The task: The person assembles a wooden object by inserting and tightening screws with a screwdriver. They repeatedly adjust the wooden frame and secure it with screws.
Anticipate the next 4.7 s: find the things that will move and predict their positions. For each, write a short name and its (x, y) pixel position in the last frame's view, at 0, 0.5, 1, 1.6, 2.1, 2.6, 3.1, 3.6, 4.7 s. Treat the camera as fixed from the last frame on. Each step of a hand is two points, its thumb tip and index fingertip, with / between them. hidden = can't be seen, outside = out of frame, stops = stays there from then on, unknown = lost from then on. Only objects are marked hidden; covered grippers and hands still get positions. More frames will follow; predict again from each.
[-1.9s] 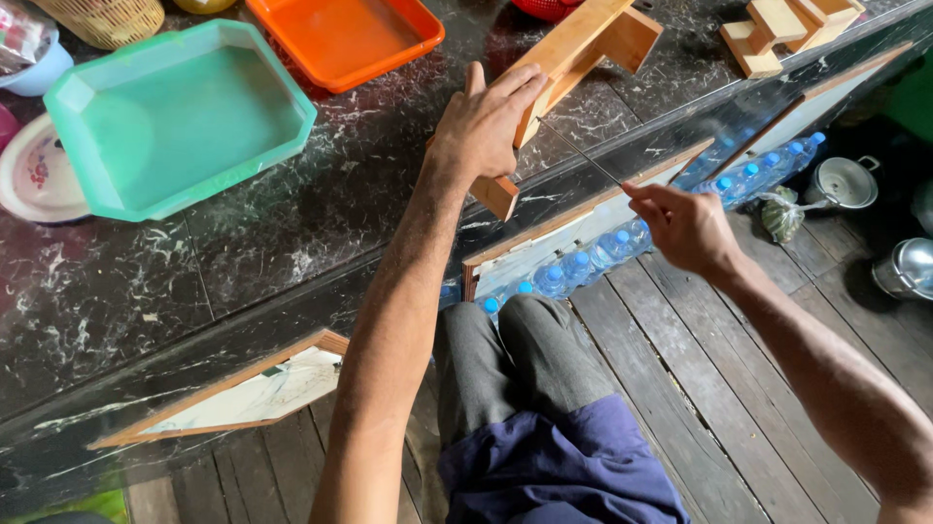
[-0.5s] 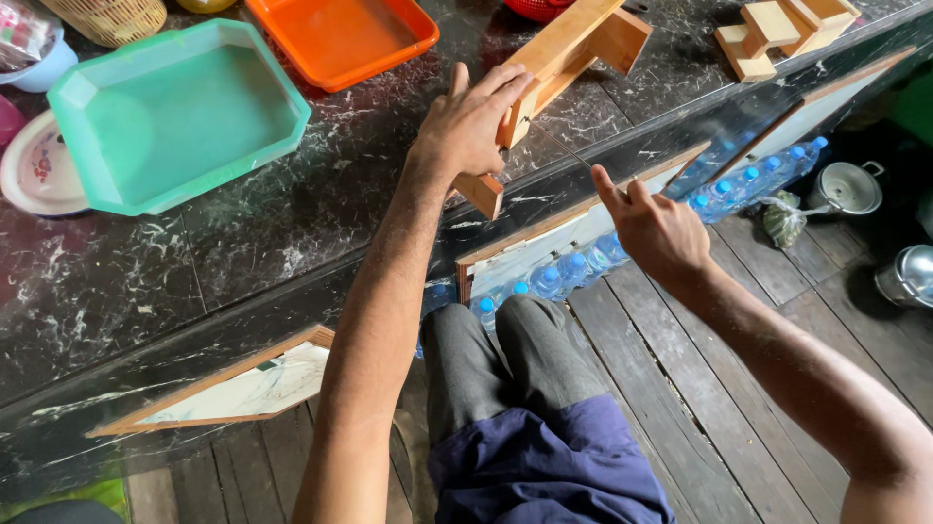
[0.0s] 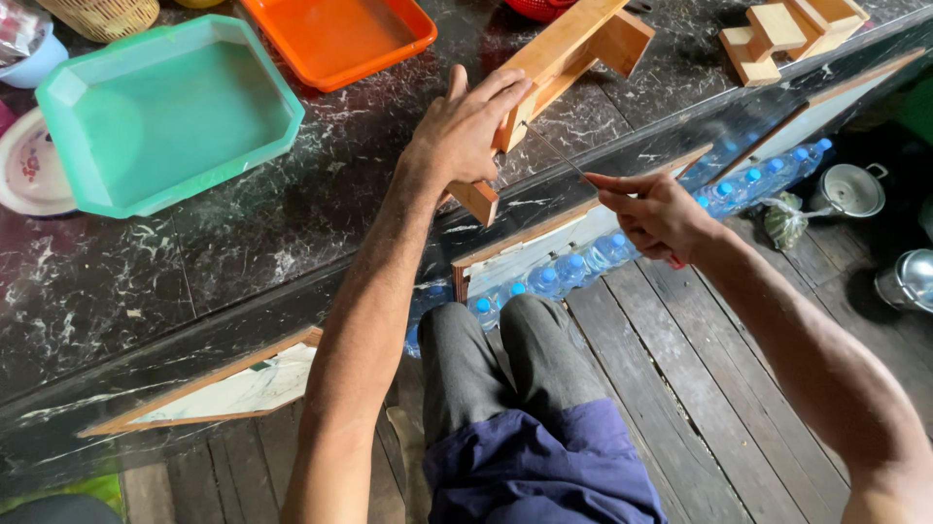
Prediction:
long wooden mandoline slicer: (539, 79) (545, 78) (546, 76) (563, 79) (555, 77) (494, 117) (486, 124) stops
red-handled screwdriver: (601, 194) (599, 189) (601, 192) (633, 85) (645, 89) (575, 121) (567, 124) stops
left hand: (479, 173)/(524, 77) (483, 173)/(528, 79) (488, 167)/(531, 76) (472, 137)/(479, 99) (471, 143)/(472, 128) (435, 169)/(432, 147) (473, 122)/(426, 123) (472, 124)/(436, 118) (490, 119)/(428, 115)
right hand: (610, 200)/(594, 182) (600, 200)/(589, 170) (611, 188)/(581, 181) (613, 68)/(591, 100) (595, 88)/(579, 135) (536, 128)/(524, 163) (528, 129)/(519, 166) stops

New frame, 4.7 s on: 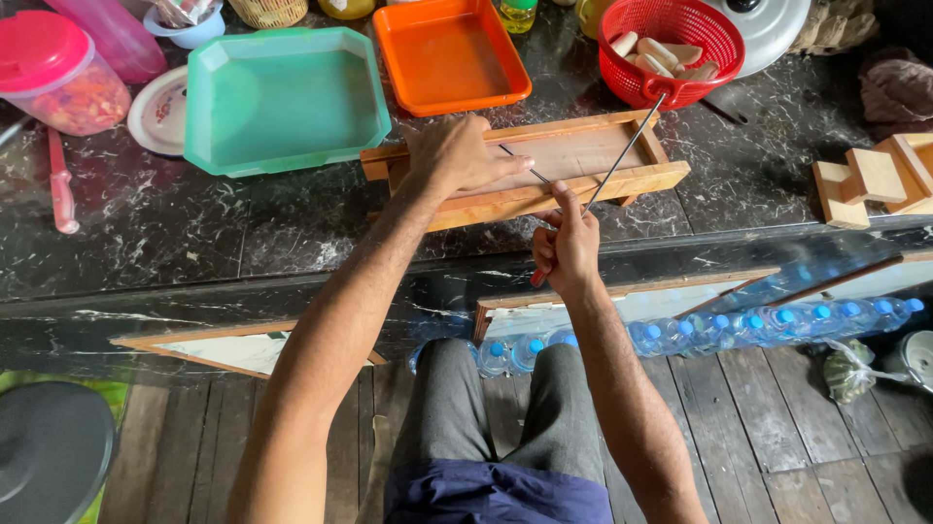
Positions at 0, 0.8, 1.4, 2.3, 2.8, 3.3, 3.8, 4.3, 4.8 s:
long wooden mandoline slicer: (525, 169) (527, 168) (526, 167) (492, 132) (467, 121) (466, 125) (457, 125) (488, 126) (562, 140)
red-handled screwdriver: (599, 189) (601, 190) (598, 192) (560, 248) (529, 260) (531, 267) (530, 252) (588, 238) (634, 224)
left hand: (531, 166)/(478, 148) (533, 173)/(480, 151) (539, 191)/(511, 116) (436, 191)/(421, 156) (436, 184)/(412, 156) (437, 184)/(416, 158) (430, 183)/(409, 160) (445, 192)/(427, 147) (496, 165)/(497, 148)
right hand: (561, 186)/(548, 212) (564, 187)/(551, 213) (566, 189)/(550, 212) (558, 275)/(548, 223) (539, 279)/(523, 244) (543, 274)/(522, 245) (541, 274)/(524, 236) (576, 257)/(567, 241) (615, 211)/(585, 228)

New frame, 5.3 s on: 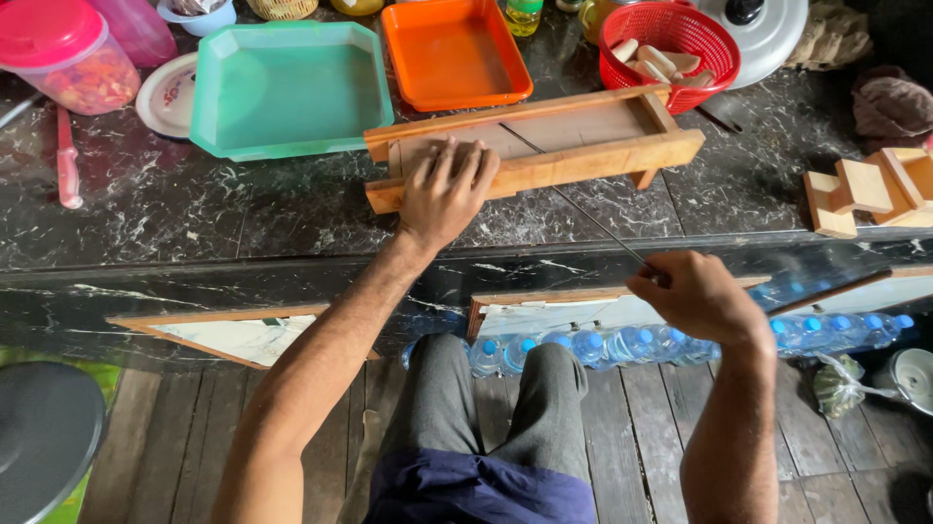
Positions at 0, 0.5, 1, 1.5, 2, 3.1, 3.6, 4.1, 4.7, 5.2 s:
long wooden mandoline slicer: (534, 147) (526, 172) (524, 174) (526, 171) (523, 171) (537, 161) (543, 158) (541, 145) (529, 149) (529, 149)
red-handled screwdriver: (639, 259) (595, 147) (552, 135) (559, 125) (551, 128) (561, 125) (561, 125) (727, 80) (733, 140) (724, 139)
left hand: (486, 168)/(484, 151) (490, 183)/(487, 171) (489, 185)/(487, 170) (489, 184)/(489, 169) (487, 184)/(488, 169) (496, 213)/(489, 162) (515, 197)/(502, 165) (615, 136)/(611, 112) (656, 98)/(656, 81) (655, 91)/(651, 74)
right hand: (632, 281)/(644, 282) (573, 167)/(588, 147) (531, 172)/(548, 145) (531, 167)/(551, 148) (521, 159)/(549, 144) (548, 166)/(561, 142) (556, 153)/(569, 139) (732, 91)/(729, 94) (735, 135)/(744, 140) (727, 133)/(736, 134)

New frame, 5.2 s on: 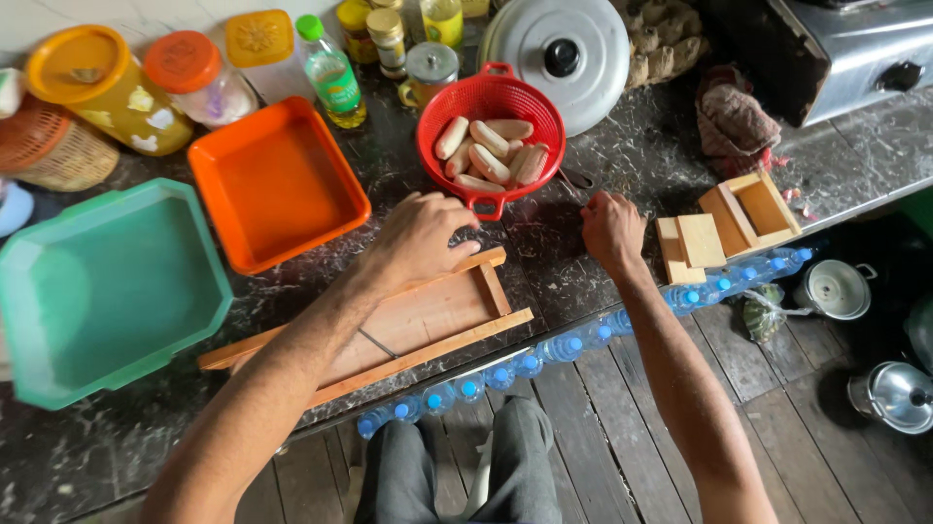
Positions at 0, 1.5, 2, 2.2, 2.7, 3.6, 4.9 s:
long wooden mandoline slicer: (376, 332) (152, 335) (130, 309) (150, 285) (269, 256) (299, 254) (292, 237)
red-handled screwdriver: (586, 205) (556, 229) stops
orange plastic tray: (278, 183) (278, 183) (267, 188) (297, 208) (355, 267) (311, 281) (296, 264)
left hand: (478, 251)/(472, 229) (107, 318)/(118, 357) (80, 298)/(108, 348) (104, 274)/(129, 319) (235, 249)/(247, 295) (268, 250)/(291, 287) (285, 243)/(255, 258)
right hand: (582, 210)/(592, 208) (341, 259)/(354, 237) (302, 248)/(317, 240) (339, 253)/(349, 252) (412, 254)/(423, 219) (374, 234)/(378, 224) (318, 248)/(337, 219)

